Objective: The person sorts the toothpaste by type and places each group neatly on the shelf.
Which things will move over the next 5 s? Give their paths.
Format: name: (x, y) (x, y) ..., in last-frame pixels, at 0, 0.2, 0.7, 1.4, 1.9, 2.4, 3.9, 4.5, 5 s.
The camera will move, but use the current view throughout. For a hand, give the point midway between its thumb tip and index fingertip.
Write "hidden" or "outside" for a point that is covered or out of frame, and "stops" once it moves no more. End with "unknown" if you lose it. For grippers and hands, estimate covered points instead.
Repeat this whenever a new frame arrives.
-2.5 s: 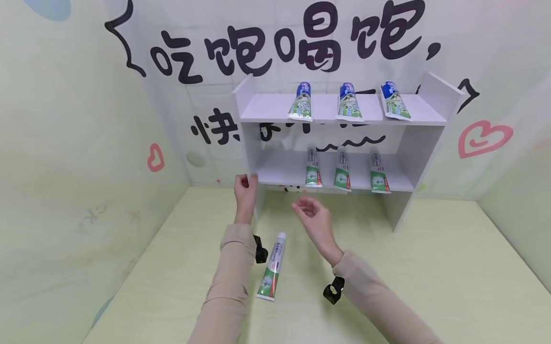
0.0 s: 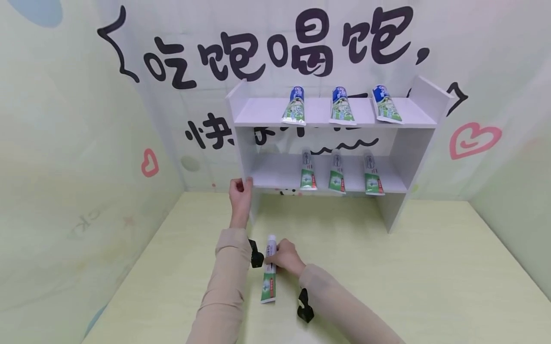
green and white toothpaste tube: (269, 270) (274, 270) (282, 259) (285, 246) (285, 234) (283, 220) (278, 177) (276, 171) (276, 171)
right hand: (261, 257) (264, 256) (273, 245) (274, 231) (273, 219) (270, 205) (270, 162) stops

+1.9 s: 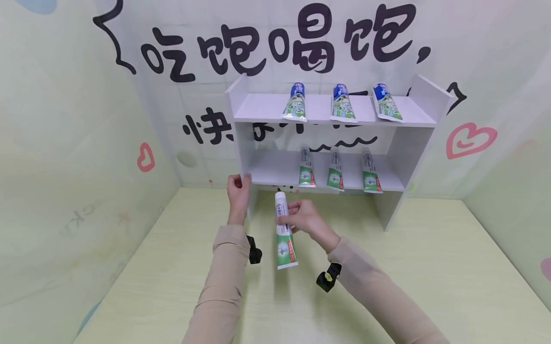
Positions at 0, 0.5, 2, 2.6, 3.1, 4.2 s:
green and white toothpaste tube: (284, 231) (282, 217) (278, 174) (275, 168) stops
right hand: (272, 216) (269, 201) (269, 159) (269, 154) (270, 155) (272, 161)

